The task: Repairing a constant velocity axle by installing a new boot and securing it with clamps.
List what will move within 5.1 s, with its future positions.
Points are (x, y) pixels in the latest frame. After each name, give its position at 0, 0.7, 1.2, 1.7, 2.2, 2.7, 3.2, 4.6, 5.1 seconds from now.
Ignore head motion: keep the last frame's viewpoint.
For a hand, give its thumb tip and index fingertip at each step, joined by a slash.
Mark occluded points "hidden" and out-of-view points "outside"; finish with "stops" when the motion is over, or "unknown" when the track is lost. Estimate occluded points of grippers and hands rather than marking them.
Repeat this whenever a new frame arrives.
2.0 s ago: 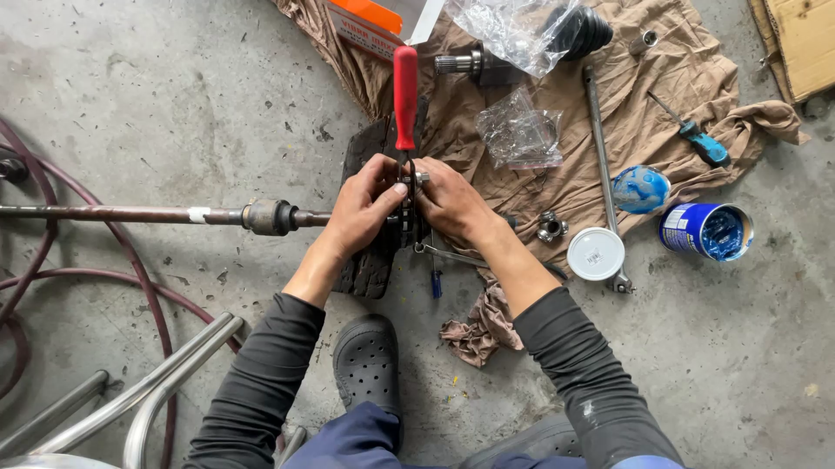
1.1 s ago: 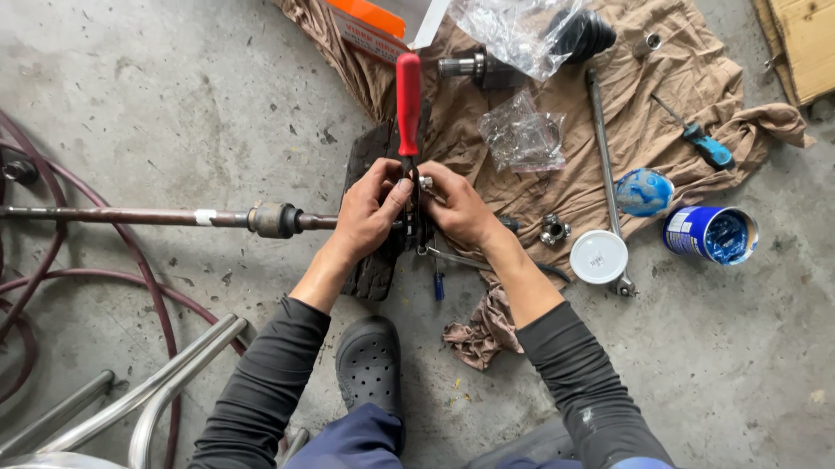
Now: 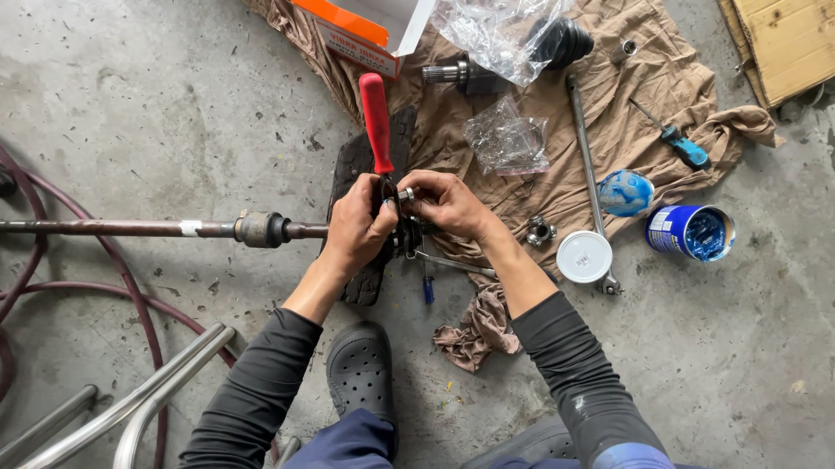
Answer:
red-handled band clamp tool: (381, 154) (372, 150) (372, 149) (373, 152) (373, 152) (367, 153) (371, 141) (378, 125) (376, 130)
small dark blue screwdriver: (428, 287) (428, 287) (464, 310) (446, 232) (416, 206) (373, 112) (372, 97) (381, 81) (377, 83)
left hand: (393, 201)/(383, 186) (385, 198)/(376, 185) (385, 194)/(376, 182) (386, 195)/(377, 184) (385, 195)/(375, 183) (378, 194)/(374, 164) (386, 212)/(376, 177) (385, 150)/(404, 149) (389, 135)/(402, 132)
right hand: (404, 207)/(398, 198) (449, 245)/(450, 241) (464, 314)/(459, 298) (441, 229)/(439, 219) (401, 205)/(406, 191) (342, 104)/(336, 104) (339, 87)/(345, 83) (348, 66)/(357, 70) (346, 69)/(352, 65)

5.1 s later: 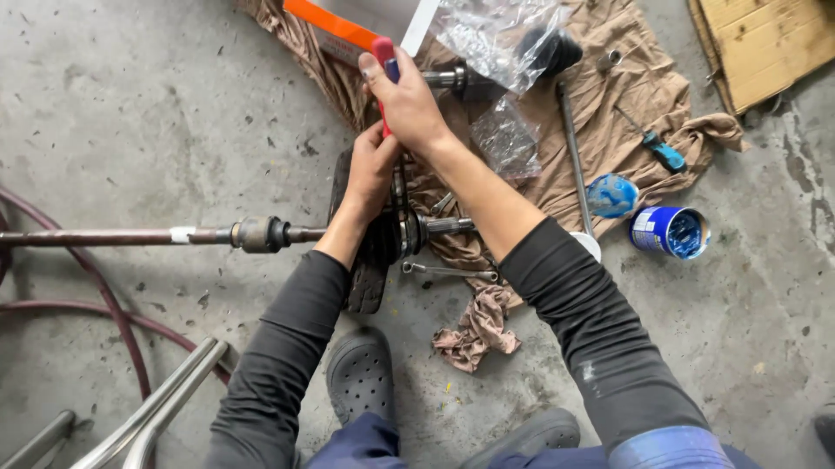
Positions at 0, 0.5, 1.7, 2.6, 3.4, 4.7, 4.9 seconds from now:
red-handled band clamp tool: (389, 124) (381, 130) (382, 143) (369, 149) (377, 126) (363, 139) (365, 137)
CV axle with black boot: (260, 236) (260, 236) (277, 239) (284, 241) (263, 232) (263, 243) (258, 243)
small dark blue screwdriver: (393, 74) (391, 79) (389, 116) (366, 117) (383, 91) hidden hidden
left hand: (402, 129)/(413, 126) (395, 128)/(400, 136) (393, 132)/(394, 141) (372, 128)/(380, 142) (389, 113)/(394, 119) (373, 128)/(379, 136) (375, 128)/(379, 135)
right hand: (364, 59)/(366, 54) (393, 87)/(395, 83) (434, 216)/(445, 235) (441, 238)/(454, 236) (435, 223)/(428, 216) (436, 225)/(437, 222) (436, 223)/(436, 221)

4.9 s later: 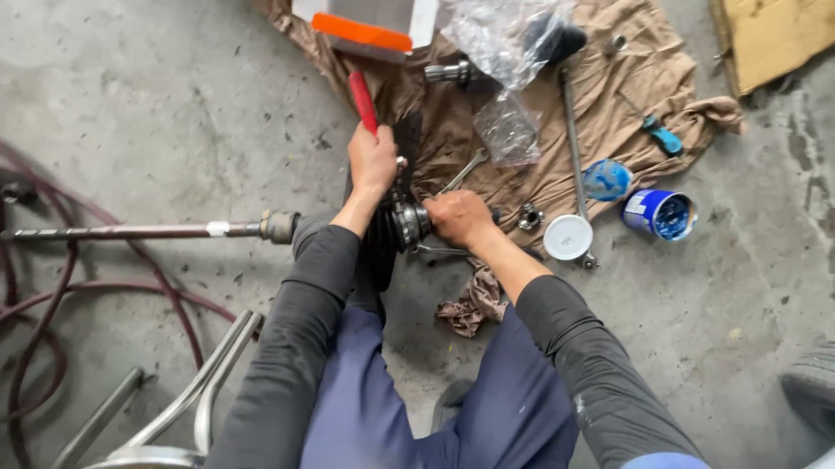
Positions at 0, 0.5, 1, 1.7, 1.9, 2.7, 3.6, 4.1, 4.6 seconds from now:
dark-handled cutting pliers: hidden hidden hidden (531, 238) (510, 265) (451, 291) (426, 268) (428, 274) (420, 279)
left hand: (383, 125)/(386, 131) (386, 125)/(387, 129) (383, 122)/(384, 130) (390, 119)/(391, 128) (397, 117)/(397, 121) (387, 122)/(388, 129) (390, 122)/(391, 129) (397, 123)/(397, 131) (385, 138)/(385, 151)
right hand: (437, 210)/(437, 208) (452, 226)/(440, 196) (493, 256)/(498, 248) (527, 234)/(541, 251) (497, 264)/(493, 265) (448, 286)/(416, 292) (424, 271)/(400, 279) (424, 270)/(400, 278) (417, 278)/(395, 295)

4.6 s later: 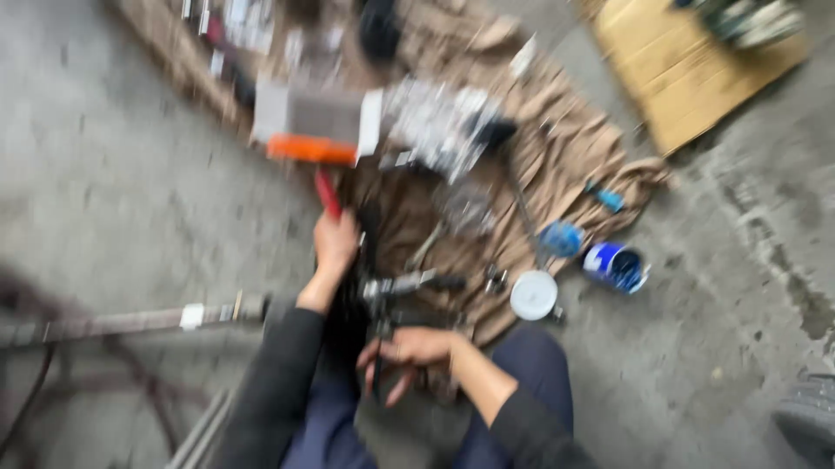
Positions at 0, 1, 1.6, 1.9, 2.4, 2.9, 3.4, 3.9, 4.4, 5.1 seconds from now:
dark-handled cutting pliers: (380, 349) (388, 335) (383, 339) (386, 337) (413, 363) (402, 378) (419, 374) (433, 333) (436, 329) (416, 326)
left hand: (348, 210)/(349, 221) (349, 197)/(352, 204) stops
right hand: (381, 345)/(362, 363) (383, 332)/(375, 355) (376, 329)/(374, 355) (378, 337)/(380, 341) (421, 343)/(402, 353) (401, 382)/(387, 388) (420, 354)/(397, 364) (427, 317)/(411, 326) (431, 338)/(412, 313) (402, 325)/(423, 292)

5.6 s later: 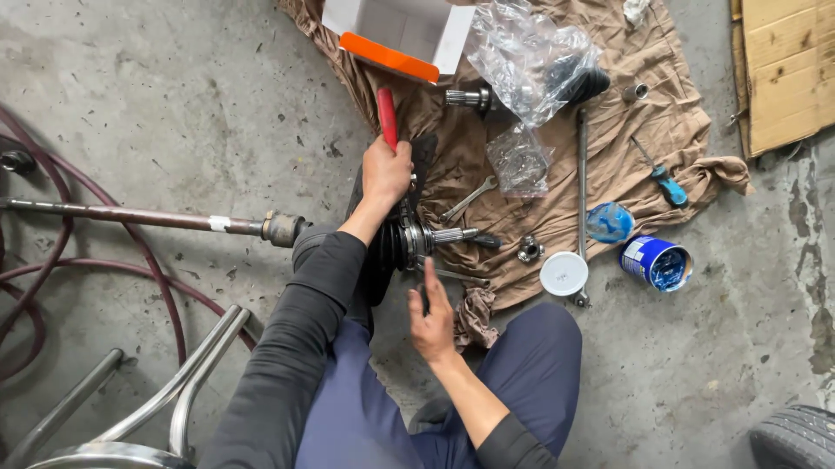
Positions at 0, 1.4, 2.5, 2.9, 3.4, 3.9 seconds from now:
dark-handled cutting pliers: (423, 287) (447, 301) (446, 290) (420, 278) (461, 296) (431, 293)
left hand: (405, 143)/(406, 150) (403, 140)/(403, 145) (401, 132)/(402, 140) (402, 134)/(400, 125) (400, 128)/(400, 133) (402, 133)/(399, 126)
right hand: (413, 293)/(431, 259) (431, 302)/(460, 274) (430, 294)/(454, 276) (405, 293)/(425, 261) (443, 301)/(475, 271) (418, 309)/(438, 270)

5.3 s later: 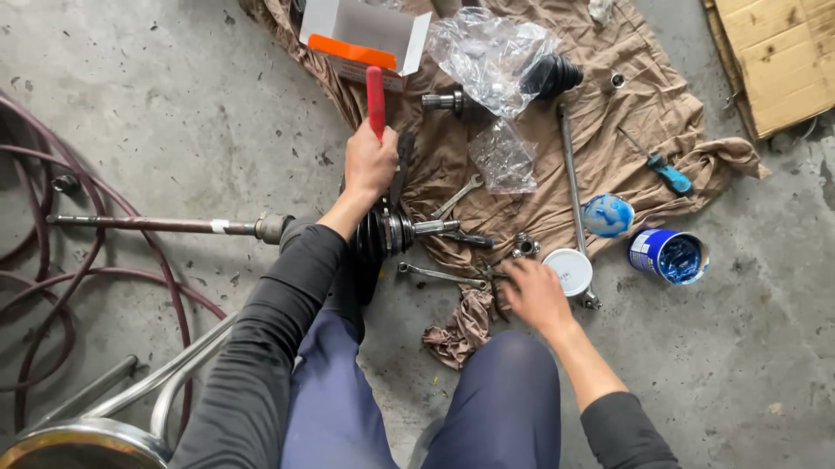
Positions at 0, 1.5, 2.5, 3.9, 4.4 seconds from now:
red-handled band clamp tool: (378, 137) (360, 125) (364, 134) stops
dark-handled cutting pliers: (497, 275) hidden (460, 234) stops
left hand: (388, 126)/(385, 128) (364, 108)/(374, 130) (364, 117)/(381, 134) stops
right hand: (500, 285)/(502, 255) (366, 102)/(370, 86) (381, 224)/(385, 209) (380, 197)/(387, 187) (381, 204)/(388, 195)

